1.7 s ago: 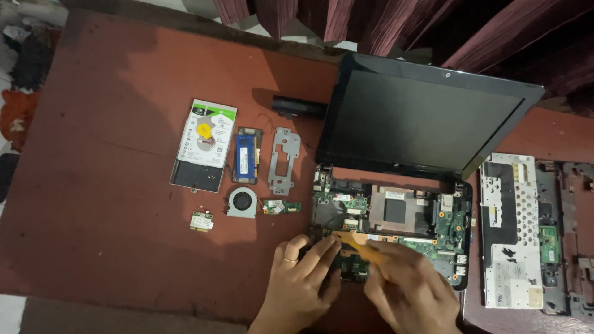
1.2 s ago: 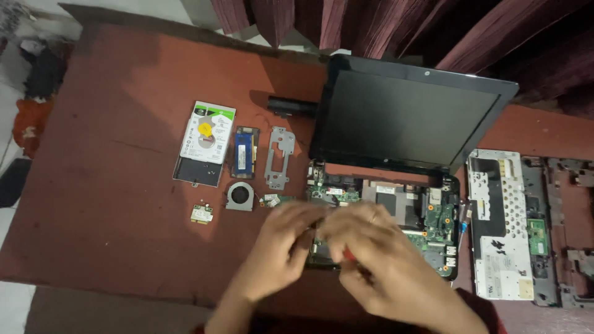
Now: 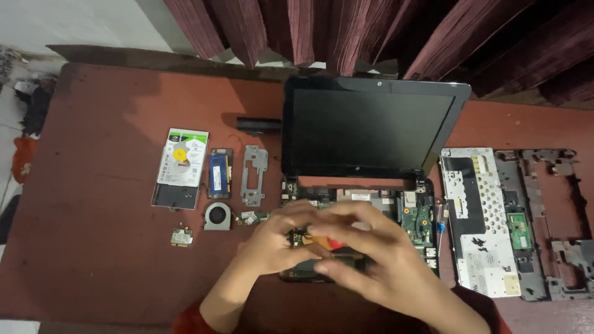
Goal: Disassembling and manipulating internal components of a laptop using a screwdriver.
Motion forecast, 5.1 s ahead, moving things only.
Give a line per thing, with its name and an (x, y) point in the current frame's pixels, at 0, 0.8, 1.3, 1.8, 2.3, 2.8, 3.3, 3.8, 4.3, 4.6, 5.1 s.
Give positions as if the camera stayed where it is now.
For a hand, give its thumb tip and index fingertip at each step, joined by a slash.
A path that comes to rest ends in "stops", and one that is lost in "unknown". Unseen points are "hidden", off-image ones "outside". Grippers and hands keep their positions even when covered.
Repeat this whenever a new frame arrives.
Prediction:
yellow screwdriver with red cap: (325, 242) (328, 254) (347, 245) (358, 244) (370, 238) (373, 230) (457, 240) (498, 245) stops
left hand: (329, 248)/(332, 236) (336, 257)/(322, 234) (302, 252)/(300, 240) (314, 244)/(308, 240) (188, 233)/(192, 231) (181, 231)/(187, 224) (171, 235)/(178, 221) (197, 231)/(185, 217) (203, 233)/(197, 228) (205, 235)/(203, 231) (203, 231)/(202, 233)
right hand: (320, 269)/(310, 224) (327, 278)/(312, 241) (344, 254)/(337, 237) (361, 242)/(357, 235) (375, 240)/(378, 228) (372, 218)/(373, 224) (458, 227)/(469, 225) (511, 235)/(483, 231) (502, 232)/(482, 236) (503, 233)/(483, 232) (503, 229)/(504, 230)

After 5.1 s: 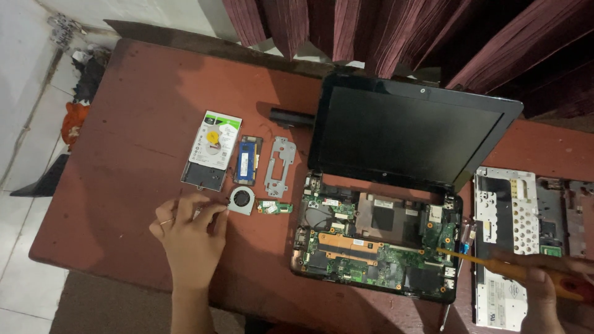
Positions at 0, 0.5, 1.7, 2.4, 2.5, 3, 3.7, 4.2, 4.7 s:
yellow screwdriver with red cap: (522, 273) (521, 273) (526, 275) (465, 282) (465, 281) (464, 283) (464, 283) (466, 280) (469, 276)
copper heatsink plate with black strip: (348, 248) (348, 248) (348, 248) (348, 248) (348, 248) (347, 255) (238, 253) (245, 230) (242, 226)
left hand: (224, 211)/(223, 213) (218, 213)/(215, 214) (195, 215)/(209, 199) (335, 262)/(325, 232) (336, 259)/(325, 229) (332, 268)/(324, 241) (244, 276)/(234, 251) (257, 260)/(239, 231) (258, 257)/(240, 229)
right hand: (534, 259)/(535, 260) (532, 260)/(512, 259) (547, 274)/(517, 254) (477, 272)/(481, 245) (477, 272)/(481, 246) (467, 272)/(471, 244) (439, 264)/(441, 237) (428, 263)/(428, 238) (448, 253)/(443, 246)

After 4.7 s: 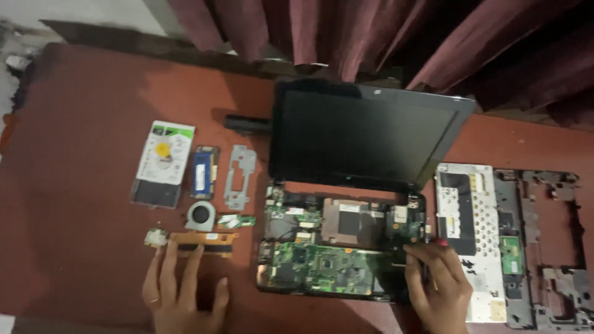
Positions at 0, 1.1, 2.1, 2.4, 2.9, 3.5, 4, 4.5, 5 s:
yellow screwdriver with red cap: (436, 274) (435, 278) (320, 274) (288, 265) (282, 258) (291, 264) (282, 247) (281, 257) (275, 255)
left hand: (221, 277)/(199, 249) (268, 239)/(278, 224) (281, 233)/(285, 231) (275, 225)/(285, 227) (261, 250)/(278, 247) (284, 252)/(293, 231) (284, 257)/(280, 252) (281, 261)/(281, 260) (287, 258)/(272, 246)
right hand: (414, 255)/(409, 247) (440, 286)/(465, 258) (288, 265)/(306, 301) (267, 276)/(261, 249) (259, 260)/(256, 269) (266, 278)/(245, 261) (269, 275)/(260, 254) (265, 282)/(257, 263) (258, 285)/(251, 258)

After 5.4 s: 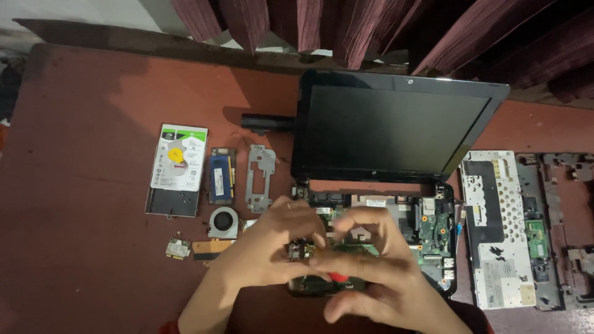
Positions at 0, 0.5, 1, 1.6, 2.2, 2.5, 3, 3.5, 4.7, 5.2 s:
yellow screwdriver with red cap: (327, 267) (334, 270) (335, 266) (342, 260) (371, 255) (383, 249) (379, 238) (369, 277) (336, 325) (300, 318)
left hand: (333, 271)/(325, 255) (336, 268)/(318, 243) (304, 258)/(295, 243) (302, 247)/(298, 250) (306, 245)/(302, 243) (267, 257)/(262, 254) (274, 246)/(266, 246) (293, 275)/(303, 262) (287, 290)/(309, 277) (309, 327)/(310, 297)
right hand: (328, 305)/(314, 260) (324, 284)/(319, 248) (333, 282)/(330, 273) (348, 266)/(362, 284) (373, 263)/(386, 282) (393, 254)/(410, 269) (382, 245)/(406, 234) (355, 296)/(359, 274) outside/(317, 324) outside

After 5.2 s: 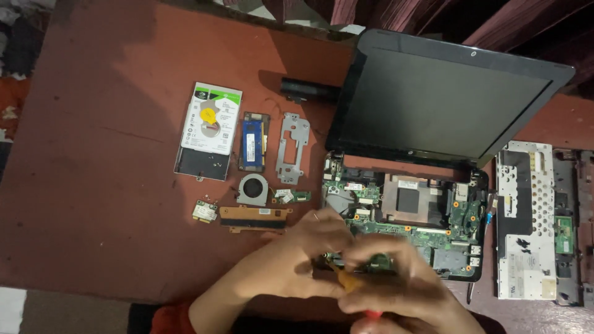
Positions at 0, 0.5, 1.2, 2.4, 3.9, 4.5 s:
yellow screwdriver with red cap: (353, 287) (357, 294) (369, 291) (370, 292) (421, 256) (412, 269)
left hand: (349, 299)/(350, 269) (356, 307)/(359, 284) (364, 305)/(362, 279) (321, 269)/(319, 261) (296, 221)/(298, 223) (299, 222)/(296, 222)
right hand: (357, 321)/(340, 305) (362, 320)/(348, 292) outside/(350, 301) (362, 323)/(369, 308) (426, 273)/(441, 269) (404, 280)/(414, 270)

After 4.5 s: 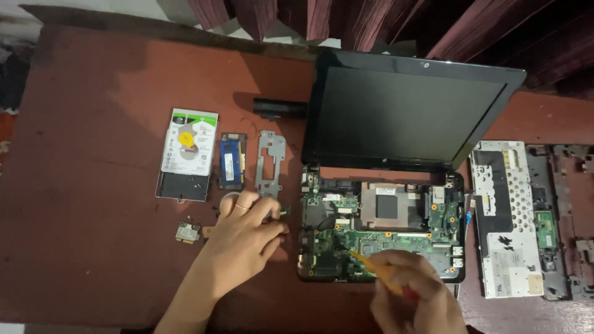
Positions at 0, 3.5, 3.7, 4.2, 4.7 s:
yellow screwdriver with red cap: (386, 276) (375, 206) (376, 209) (378, 218) (382, 204)
right hand: (380, 287)/(387, 276) (366, 223)/(369, 211) (357, 230)/(358, 212) (365, 228)/(345, 215) (383, 220)/(371, 190)

